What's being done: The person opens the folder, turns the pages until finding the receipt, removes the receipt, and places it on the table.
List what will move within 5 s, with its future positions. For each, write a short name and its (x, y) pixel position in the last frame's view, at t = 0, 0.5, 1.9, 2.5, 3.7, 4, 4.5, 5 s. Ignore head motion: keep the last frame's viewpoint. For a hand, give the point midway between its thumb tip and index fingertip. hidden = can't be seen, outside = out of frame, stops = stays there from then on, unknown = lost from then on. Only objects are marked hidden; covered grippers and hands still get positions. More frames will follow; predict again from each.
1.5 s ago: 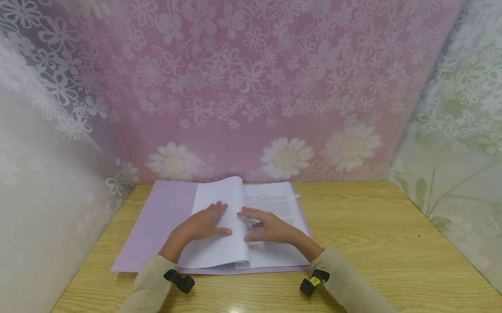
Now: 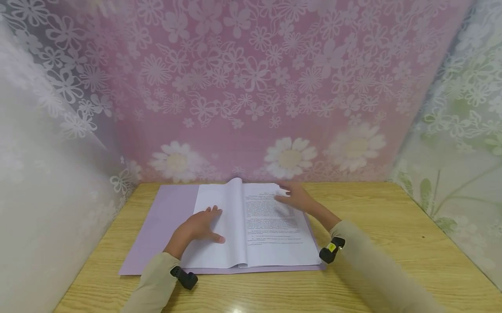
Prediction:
white page with printed text: (276, 222) (277, 222) (277, 221) (276, 221) (275, 221) (268, 220) (255, 223) (232, 224)
right hand: (279, 189) (297, 185) (298, 184) (298, 195) (278, 207) (271, 210) (261, 215) (255, 219)

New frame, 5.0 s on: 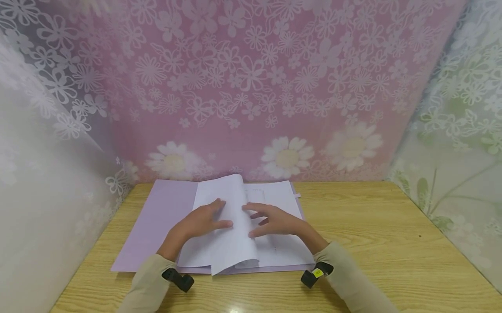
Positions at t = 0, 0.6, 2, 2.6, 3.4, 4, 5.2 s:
white page with printed text: (228, 224) (215, 225) stops
white page with printed table: (275, 223) (275, 223) (275, 223) (266, 225) (263, 225) (262, 224) (266, 214)
left hand: (234, 211) (221, 222) unknown
right hand: (251, 220) (245, 233) (287, 182) (289, 182) (289, 181) (287, 180) (286, 207)

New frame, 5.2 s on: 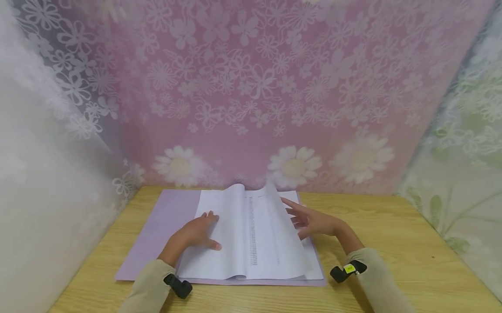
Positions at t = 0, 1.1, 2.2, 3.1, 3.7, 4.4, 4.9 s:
white page with printed table: (275, 231) (259, 228) (234, 229) (218, 231) stops
white page with printed table: (306, 243) (306, 243) (306, 243) (306, 243) (306, 243) (306, 243) (274, 227)
left hand: (225, 231) (225, 228) (247, 222) (238, 227) (235, 233) stops
right hand: (292, 217) (275, 228) (268, 229) (255, 243) (255, 244) (289, 192) (298, 192)

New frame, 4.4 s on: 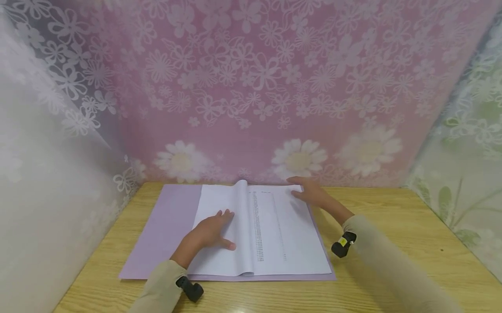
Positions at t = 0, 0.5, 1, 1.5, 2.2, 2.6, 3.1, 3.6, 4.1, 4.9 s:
right hand: (293, 187) (302, 187) (303, 183) (303, 182) (302, 193) (299, 198) (303, 198) (302, 194) (305, 194) (293, 210)

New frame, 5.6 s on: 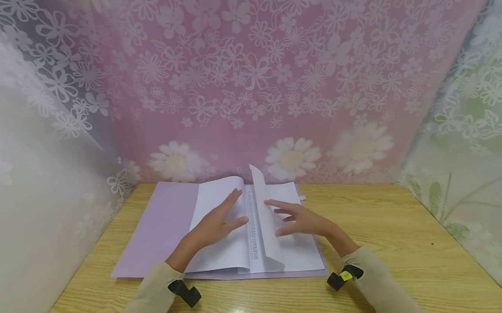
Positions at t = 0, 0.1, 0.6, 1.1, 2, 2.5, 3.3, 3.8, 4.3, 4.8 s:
white page with printed table: (266, 221) (264, 221) (256, 221) (242, 222) (221, 226) (214, 229) stops
white page with printed table: (295, 237) (295, 237) (295, 237) (295, 237) (295, 237) (295, 237) (295, 237) (276, 227) stops
left hand: (250, 204) (254, 204) (255, 210) (246, 212) (236, 221) (227, 228) (226, 228) unknown
right hand: (275, 216) (274, 217) (271, 220) (268, 222) (258, 233) (257, 236) (280, 195) (295, 187) stops

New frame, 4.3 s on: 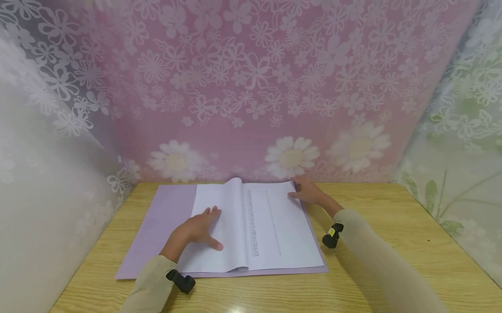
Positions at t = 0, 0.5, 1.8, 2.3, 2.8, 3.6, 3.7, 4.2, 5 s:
white page with printed table: (278, 224) (279, 225) (276, 221) (270, 221) (257, 219) (244, 224) (239, 224) (224, 224) (216, 227)
left hand: (227, 227) (227, 227) (227, 226) (227, 226) (226, 225) (239, 210) (241, 212) unknown
right hand: (294, 186) (296, 186) (291, 199) (278, 209) (272, 219) (266, 226) (265, 226) (259, 229) (256, 234)

